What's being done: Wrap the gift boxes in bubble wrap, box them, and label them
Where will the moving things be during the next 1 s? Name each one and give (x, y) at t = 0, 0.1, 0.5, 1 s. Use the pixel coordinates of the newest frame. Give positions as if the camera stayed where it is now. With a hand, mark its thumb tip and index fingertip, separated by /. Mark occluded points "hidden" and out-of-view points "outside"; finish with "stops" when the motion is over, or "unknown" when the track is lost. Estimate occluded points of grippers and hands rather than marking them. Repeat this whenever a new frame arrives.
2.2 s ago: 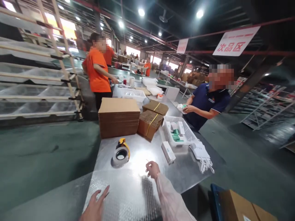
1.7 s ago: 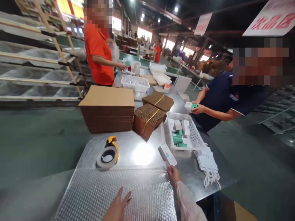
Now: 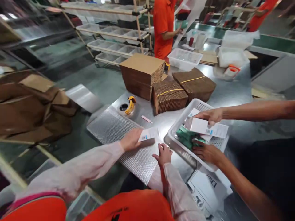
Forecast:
white gift box: (148, 135) (143, 143) (140, 146) (143, 149)
left hand: (144, 141)/(146, 133) (140, 149)/(140, 138) (137, 153)/(136, 143) (141, 156)/(140, 147)
right hand: (153, 154)/(158, 143) (154, 155)/(157, 143) (154, 157)/(158, 143) (155, 159)/(158, 144)

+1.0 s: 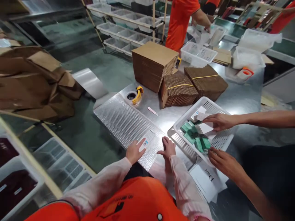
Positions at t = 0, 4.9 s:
left hand: (145, 146)/(144, 137) (146, 156)/(146, 145)

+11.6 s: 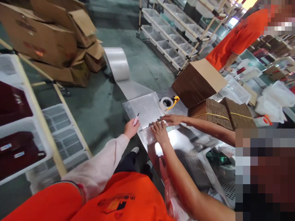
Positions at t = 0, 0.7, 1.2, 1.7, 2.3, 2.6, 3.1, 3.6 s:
long bubble wrap sheet: (144, 110) (144, 106) (145, 112) (148, 117) (147, 113) (147, 111) stops
white gift box: hidden (157, 131) (158, 143) (163, 158) (165, 156) stops
pink utility knife: (136, 120) (154, 120) (160, 128) (155, 135) (166, 123) (166, 123) (153, 114) (152, 114)
left hand: (139, 123)/(139, 121) (157, 124)/(155, 122) (162, 131)/(160, 133) (155, 138)/(157, 138) (163, 125)/(163, 125) (161, 126)/(161, 126) (150, 117)/(153, 114) (164, 132)/(163, 132)
right hand: (152, 131)/(149, 127) (163, 133)/(160, 126) (168, 140)/(161, 130) (172, 141)/(167, 140) (169, 123)/(169, 125) (170, 123)/(170, 125) (165, 125)/(161, 123) (167, 125)/(166, 124)

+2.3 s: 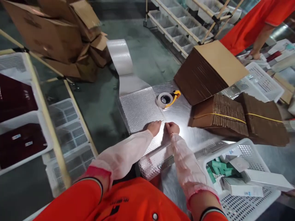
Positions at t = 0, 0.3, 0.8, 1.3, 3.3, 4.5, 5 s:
white gift box: (157, 160) (157, 160) (157, 160) (157, 160) (167, 150) (165, 147) (172, 140)
pink utility knife: (161, 123) (161, 122) (146, 112) stops
yellow tape dispenser with tape roll: (167, 99) (167, 99) (167, 99) (167, 99) (171, 100) (151, 172) (163, 157)
left hand: (158, 124)/(160, 124) (156, 125)/(158, 125) (144, 115)/(148, 111) (159, 132)/(159, 132) (177, 108)/(177, 100) (139, 194)/(150, 173) (158, 169)/(165, 154)
right hand: (167, 123)/(167, 124) (168, 122)/(169, 125) (161, 124)/(158, 122) (164, 124)/(163, 123) (166, 164)/(167, 158) (168, 164)/(173, 152) (178, 157)/(180, 139)

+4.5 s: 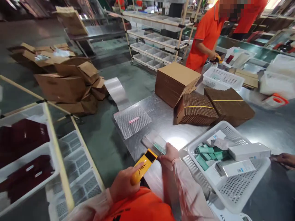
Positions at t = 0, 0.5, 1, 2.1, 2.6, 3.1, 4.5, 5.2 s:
white gift box: (157, 145) (161, 137) (164, 147) hidden hidden (158, 149) (172, 130) (170, 134)
yellow tape dispenser with tape roll: (143, 166) (155, 153) (159, 146) hidden (160, 156) (152, 155) (160, 111) (159, 112)
left hand: (134, 183)/(142, 165) (151, 163)/(156, 149) (152, 157)/(158, 145) unknown
right hand: (160, 158)/(164, 148) (168, 150)/(168, 135) (167, 147)/(165, 141) unknown

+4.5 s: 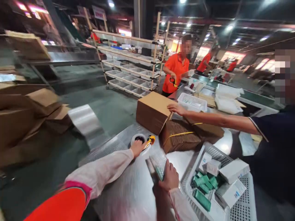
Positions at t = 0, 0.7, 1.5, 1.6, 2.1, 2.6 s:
white gift box: (159, 165) (158, 171) outside outside outside outside
left hand: (139, 149)/(146, 143) (138, 145)/(145, 143) (146, 173)/(151, 166) (154, 186)/(159, 180) outside outside
right hand: (161, 183)/(166, 161) (154, 189)/(165, 165) outside outside outside (251, 220)/(268, 220)

